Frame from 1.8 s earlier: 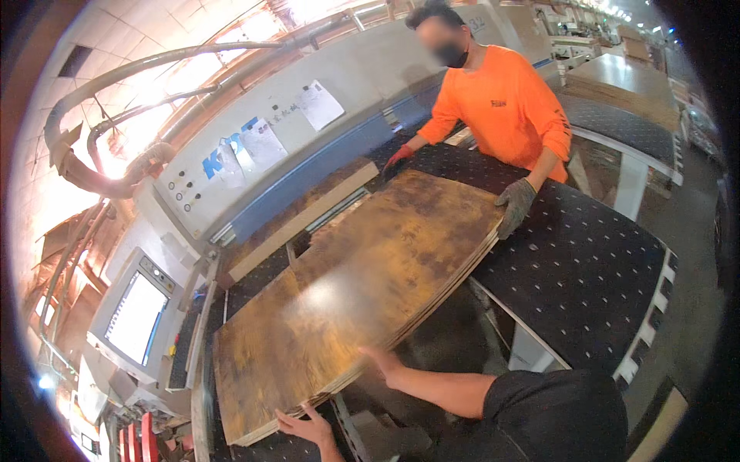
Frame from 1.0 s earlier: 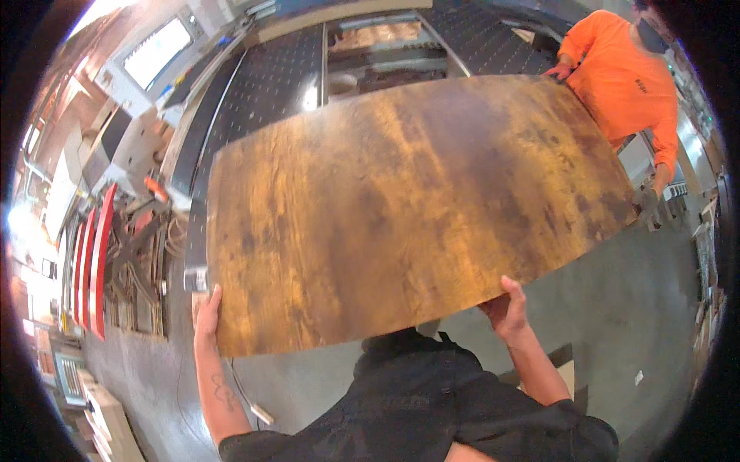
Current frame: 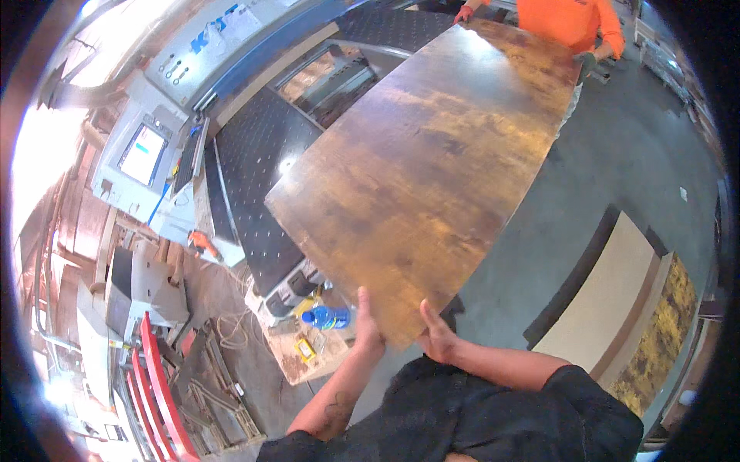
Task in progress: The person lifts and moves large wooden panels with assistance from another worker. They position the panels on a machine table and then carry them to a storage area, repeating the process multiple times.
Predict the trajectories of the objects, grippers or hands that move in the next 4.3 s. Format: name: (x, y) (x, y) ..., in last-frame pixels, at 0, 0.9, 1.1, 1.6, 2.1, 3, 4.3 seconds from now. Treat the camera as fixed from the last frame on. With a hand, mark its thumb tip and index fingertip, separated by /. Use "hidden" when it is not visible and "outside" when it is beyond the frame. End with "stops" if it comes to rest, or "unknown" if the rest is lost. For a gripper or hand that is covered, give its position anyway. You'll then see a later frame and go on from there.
rustic wood-grain panel bundle: (445, 162) (489, 177) (515, 202) (546, 217) (560, 197) (421, 157) (434, 195)
left hand: (363, 288)/(385, 285) (302, 169)/(319, 183) unknown
right hand: (427, 302)/(399, 304) (479, 343)/(459, 332) (490, 356)/(474, 343) (546, 402)/(540, 373) (534, 411)/(524, 413) (317, 254)/(338, 295) (405, 327)/(407, 368)

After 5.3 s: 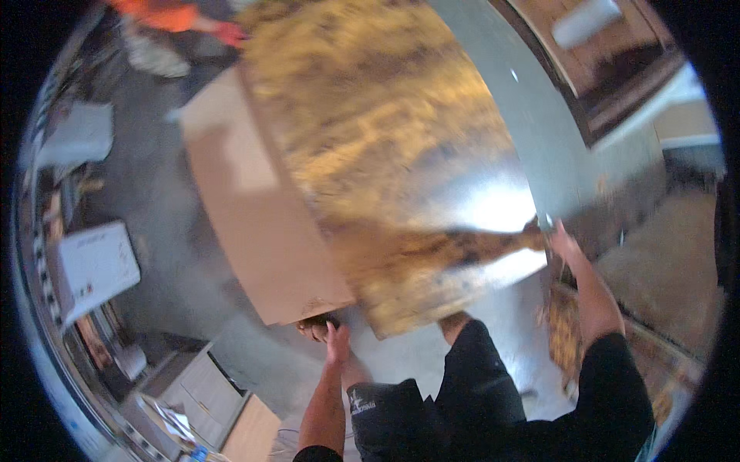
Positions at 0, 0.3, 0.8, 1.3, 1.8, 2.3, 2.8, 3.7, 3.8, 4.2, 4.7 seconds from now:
left hand: (332, 324)/(345, 319) (291, 376)/(308, 376) (193, 432)/(208, 422) (138, 450)/(142, 442) outside (120, 440)/(124, 448) (98, 420)/(104, 433) (90, 409)/(96, 422) (90, 409)/(96, 422) (89, 410)/(95, 424) (106, 446)/(110, 456)
right hand: (555, 219)/(549, 227) (501, 284)/(493, 296) (231, 355)/(258, 352) (125, 317)/(142, 298) (100, 386)/(103, 381) (60, 362)/(64, 358) (78, 383)/(83, 378) (73, 405)/(77, 401) (75, 405)/(78, 400) (73, 399)/(77, 394) (66, 378)/(71, 374)

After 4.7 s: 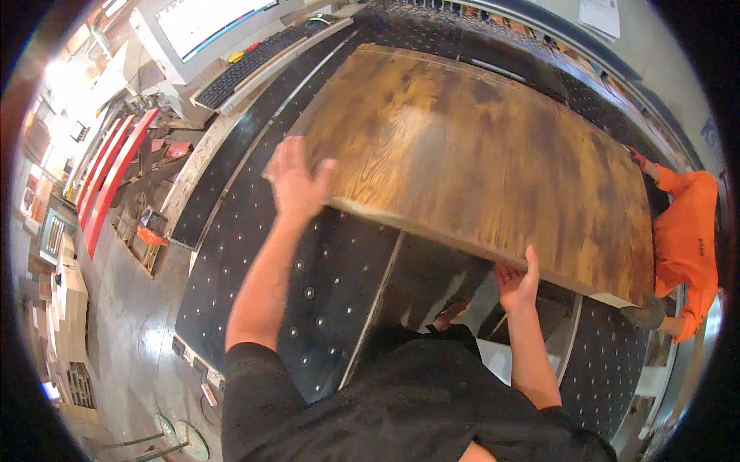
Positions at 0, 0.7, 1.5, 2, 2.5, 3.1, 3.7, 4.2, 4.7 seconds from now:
rustic wood-grain panel bundle: (480, 162) (440, 358) (417, 400) (405, 440) outside outside outside outside outside
bundle of long narrow wood offcuts: (515, 83) (499, 252) (471, 282) stops
left hand: (329, 164)/(298, 137) (218, 387)/(226, 381) (231, 410)/(252, 399) (247, 454)/(265, 439) (281, 380)/(284, 340) (282, 436)/(304, 402) outside/(265, 448) (269, 424)/(275, 423) (273, 424)/(279, 419)
right hand: (531, 249)/(517, 251) outside/(486, 449) outside/(304, 459) outside/(276, 461) outside outside outside unknown

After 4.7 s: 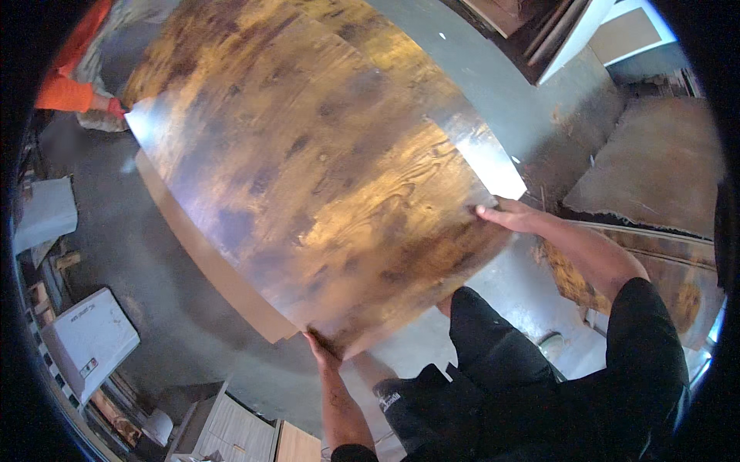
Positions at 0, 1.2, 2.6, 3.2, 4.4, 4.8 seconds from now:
rustic wood-grain panel bundle: (301, 156) (310, 150) (312, 100) stops
left hand: (300, 334)/(313, 317) (305, 324)/(322, 313) (323, 374)/(331, 365) outside outside outside
right hand: (480, 211)/(485, 200) (486, 135)/(493, 148) (515, 160)/(513, 155) (323, 392)/(339, 376) unknown

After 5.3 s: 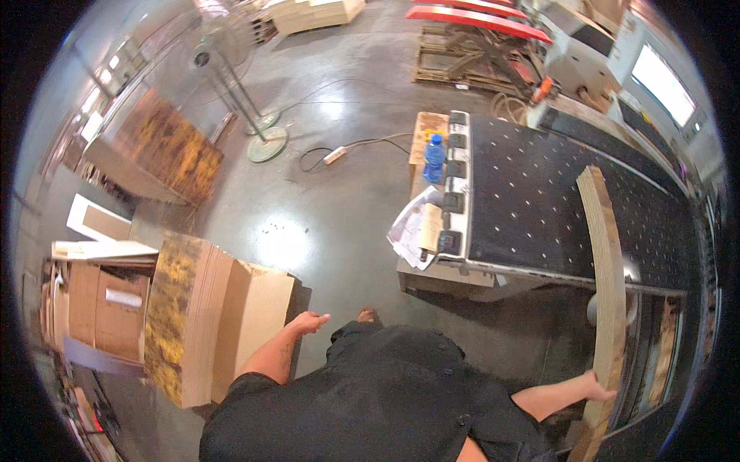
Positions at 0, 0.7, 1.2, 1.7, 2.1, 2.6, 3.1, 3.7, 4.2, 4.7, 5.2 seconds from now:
bundle of long narrow wood offcuts: (609, 323) (551, 159) outside (210, 10) (160, 52) (101, 98) hidden hidden hidden hidden hidden
left hand: (329, 318)/(318, 325) (266, 243)/(266, 249) (213, 220)/(217, 229) (198, 242)/(204, 247) (160, 220)/(167, 224) (163, 217)/(170, 220) (194, 206)/(199, 202) (212, 169)/(220, 176) (300, 196)/(309, 197) (329, 248)/(333, 241) (302, 424)/(313, 421)
right hand: (617, 389)/(620, 383) (606, 236)/(621, 232) (355, 4)/(372, 3) (223, 22)/(232, 20) (152, 48)/(156, 47) (98, 154)/(97, 157) (196, 195)/(197, 198) (203, 190)/(204, 191) (229, 242)/(227, 239) (233, 355)/(238, 360) (231, 350)/(227, 340)

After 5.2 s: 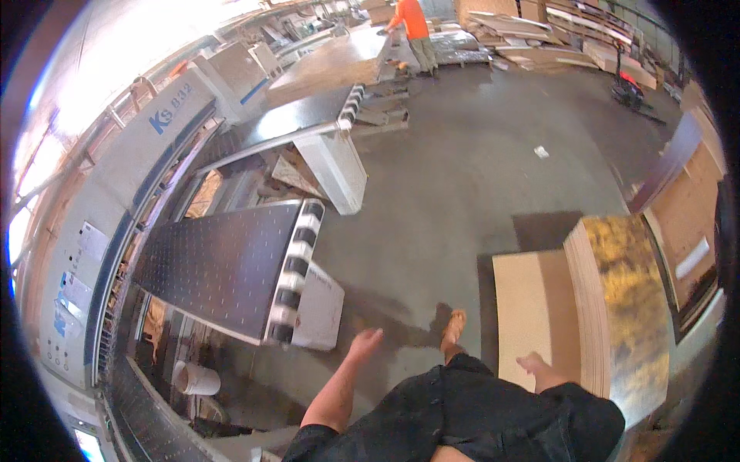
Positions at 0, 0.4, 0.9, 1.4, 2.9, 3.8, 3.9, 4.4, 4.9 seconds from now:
full-size wood-grain sheets: (335, 60) (335, 60) (335, 60) (335, 60) (335, 60) (362, 49) stops
left hand: (380, 333)/(378, 335) (377, 311)/(373, 321) (406, 175)/(402, 185) (413, 136)/(407, 146) (406, 104)/(410, 111) (413, 106)/(418, 111) (413, 105)/(418, 110) (415, 91)/(420, 98) (386, 67)/(390, 69)
right hand: (515, 361)/(526, 368) (452, 226)/(457, 233) (482, 153)/(490, 159) (489, 144)/(494, 152) (377, 56)/(370, 56) (378, 63)/(376, 64) (378, 63)/(376, 65) (388, 64)/(385, 66) (387, 53)/(385, 54)

